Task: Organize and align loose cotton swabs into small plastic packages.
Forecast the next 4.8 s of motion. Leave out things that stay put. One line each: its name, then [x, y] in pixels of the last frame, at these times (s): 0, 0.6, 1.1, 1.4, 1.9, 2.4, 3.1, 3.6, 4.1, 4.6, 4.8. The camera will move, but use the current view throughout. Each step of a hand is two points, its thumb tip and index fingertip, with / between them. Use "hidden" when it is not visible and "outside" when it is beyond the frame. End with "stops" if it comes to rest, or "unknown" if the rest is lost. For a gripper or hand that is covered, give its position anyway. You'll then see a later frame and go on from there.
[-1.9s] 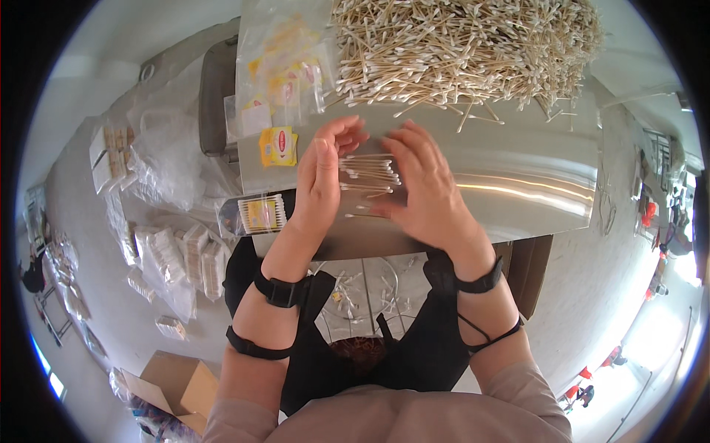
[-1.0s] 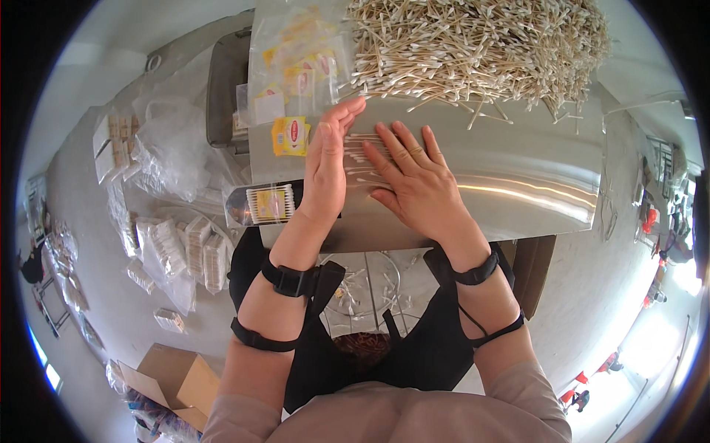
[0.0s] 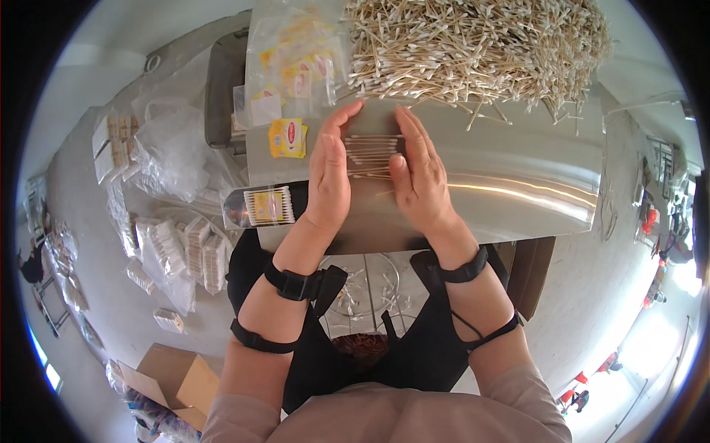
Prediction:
bunch of wooden cotton swabs: [372, 156] [371, 158] [377, 158] [377, 159] [378, 159] [378, 159] [378, 160] [368, 162] [370, 159] [362, 162] [359, 164]
left hand: [327, 133]/[357, 107] [317, 143]/[344, 105] [338, 140]/[373, 110] unknown
right hand: [382, 160]/[401, 112] [431, 134]/[413, 116] [400, 163]/[408, 178] [404, 157]/[409, 173] [409, 149]/[405, 160] [408, 145]/[405, 154] [425, 125]/[419, 109] [389, 128]/[392, 127] [405, 115]/[396, 103] [385, 143]/[383, 116] [382, 139]/[381, 113]

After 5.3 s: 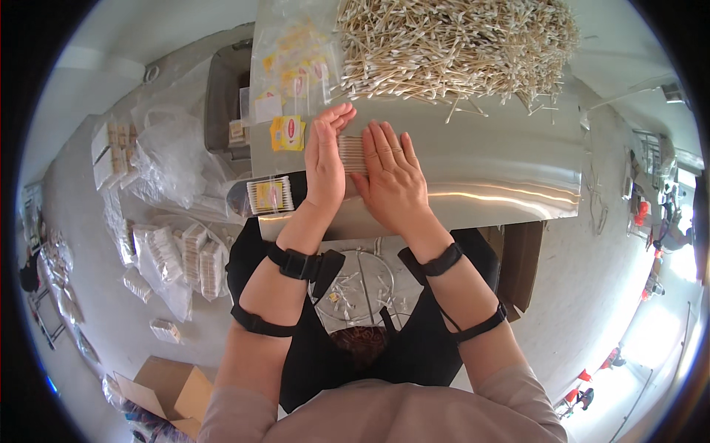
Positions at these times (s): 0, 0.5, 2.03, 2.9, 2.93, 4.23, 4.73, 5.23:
bunch of wooden cotton swabs: [353, 154] hidden [292, 181] [296, 189] [296, 189] [275, 194] hidden hidden
left hand: [320, 123]/[345, 105] [378, 158]/[360, 120] [280, 188]/[270, 158] [220, 182]/[242, 151] [219, 182]/[241, 151] [205, 187]/[238, 154] [230, 183]/[247, 157] [360, 135]/[370, 111]
right hand: [360, 173]/[371, 128] [364, 164]/[364, 125] [303, 194]/[303, 158] [308, 174]/[312, 144] [308, 175]/[312, 145] [286, 179]/[285, 152] [349, 150]/[351, 127] [416, 115]/[402, 90]

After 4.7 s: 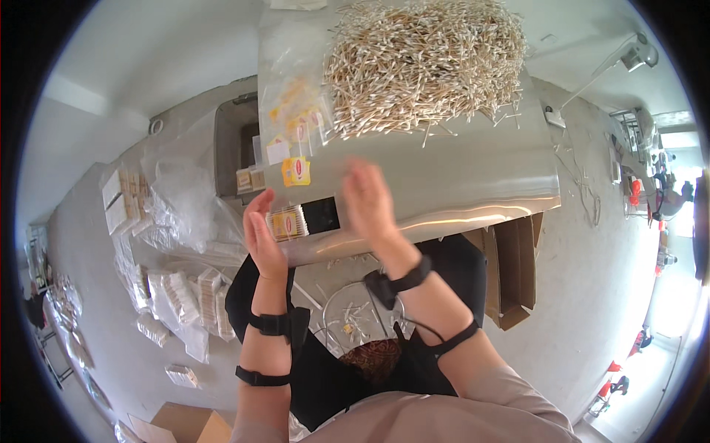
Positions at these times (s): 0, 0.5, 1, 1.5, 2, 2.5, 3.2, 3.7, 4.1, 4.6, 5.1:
bunch of wooden cotton swabs: hidden hidden [381, 145] [380, 149] [374, 169] [375, 182] [377, 187] stops
left hand: [249, 215]/[260, 195] [353, 168]/[357, 147] [360, 179]/[361, 164] [355, 175]/[356, 166] [359, 202]/[361, 195] [357, 193]/[357, 184] [358, 195]/[357, 189] [353, 189]/[351, 181] [346, 177]/[343, 169] [341, 175]/[340, 169] [350, 195]/[350, 192]
right hand: [345, 182]/[344, 162] [396, 145]/[381, 126] [395, 170]/[389, 162] [396, 160]/[396, 155] [389, 184]/[384, 174] [387, 186]/[390, 180] [391, 177]/[386, 172] [385, 172]/[388, 170] [373, 188]/[380, 180] [397, 166]/[400, 165] [405, 155]/[409, 154]

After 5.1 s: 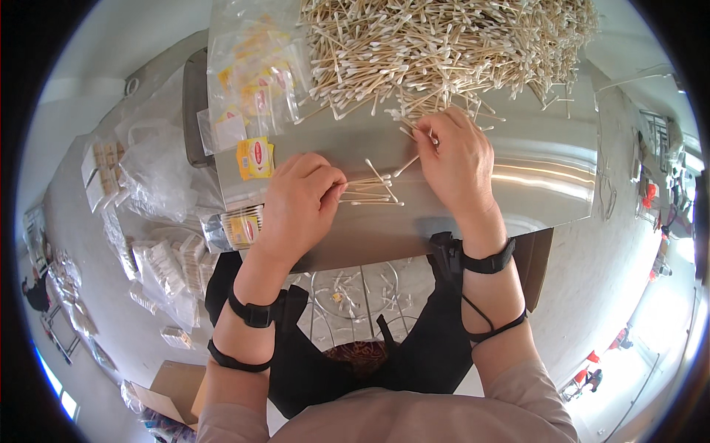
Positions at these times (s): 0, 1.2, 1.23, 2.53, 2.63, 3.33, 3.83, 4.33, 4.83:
bunch of wooden cotton swabs: [369, 192] [363, 191] [362, 191] [348, 189] [360, 188] [363, 196] [369, 195] [355, 195] [369, 193]
left hand: [336, 185]/[336, 183] [330, 169]/[329, 163] [329, 168]/[328, 160] [325, 157]/[332, 144] [329, 159]/[337, 147] [340, 174]/[349, 160] [346, 173]/[354, 158] [326, 156]/[329, 143] [344, 168]/[352, 156]
right hand: [421, 133]/[427, 132] [379, 136]/[372, 127] [380, 135]/[374, 126] [356, 169]/[351, 163] [388, 154]/[386, 148] [383, 169]/[383, 168] [399, 152]/[411, 145] [370, 168]/[373, 165] [399, 147]/[404, 145]

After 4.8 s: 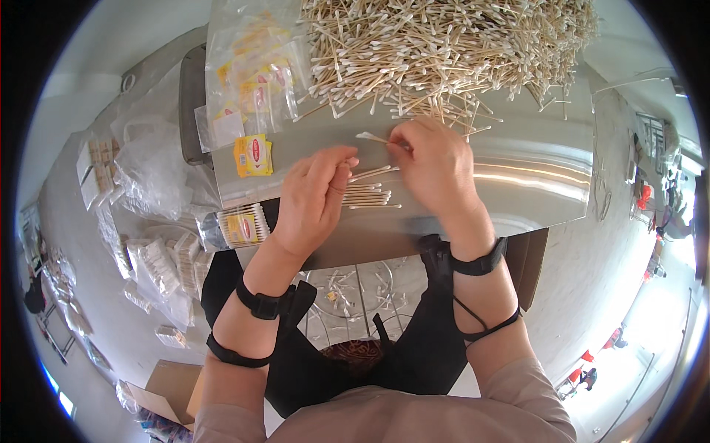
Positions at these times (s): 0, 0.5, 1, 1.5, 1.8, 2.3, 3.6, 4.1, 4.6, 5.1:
bunch of wooden cotton swabs: [366, 192] [357, 191] [367, 189] [357, 188] [356, 187] [359, 184] [342, 184] [346, 186] stops
left hand: [342, 166]/[350, 154] [331, 156]/[340, 141] [341, 164]/[349, 149] [320, 150]/[328, 134] [325, 152]/[332, 134] [312, 166]/[329, 135] [303, 174]/[325, 135] [309, 173]/[328, 134] unknown
right hand: [397, 146]/[402, 144] [374, 158]/[375, 156] [446, 163]/[455, 158] [372, 157]/[372, 154] [364, 152]/[365, 151] [413, 150]/[394, 142] [394, 158]/[380, 168] [376, 199]/[371, 203] [375, 189]/[378, 193] [378, 182]/[368, 182]

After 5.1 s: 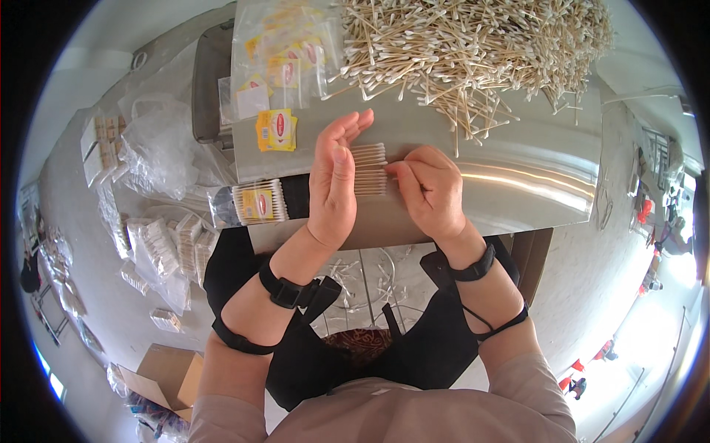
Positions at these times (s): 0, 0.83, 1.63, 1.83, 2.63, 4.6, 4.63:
bunch of wooden cotton swabs: [368, 168] [369, 169] [368, 174] [372, 174] [331, 181] [299, 191] [299, 191]
right hand: [399, 168]/[388, 167] [395, 158]/[389, 155] [408, 144]/[409, 129] [370, 190]/[385, 137] [345, 192]/[350, 147] [428, 118]/[432, 115] [424, 123]/[428, 120]

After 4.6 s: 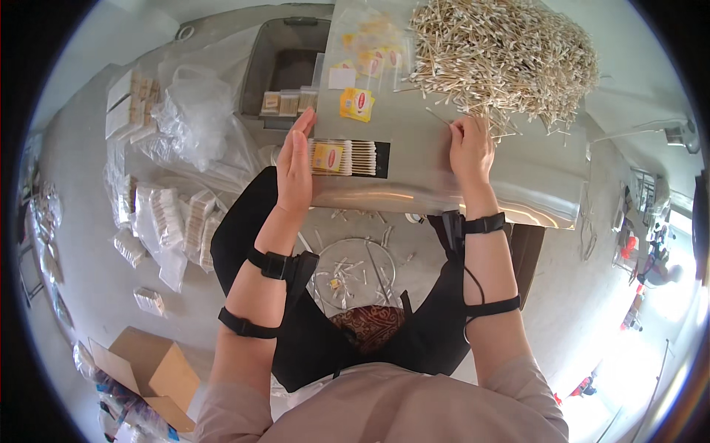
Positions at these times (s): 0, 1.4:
right hand: [453, 129]/[456, 127] [378, 163]/[380, 150]

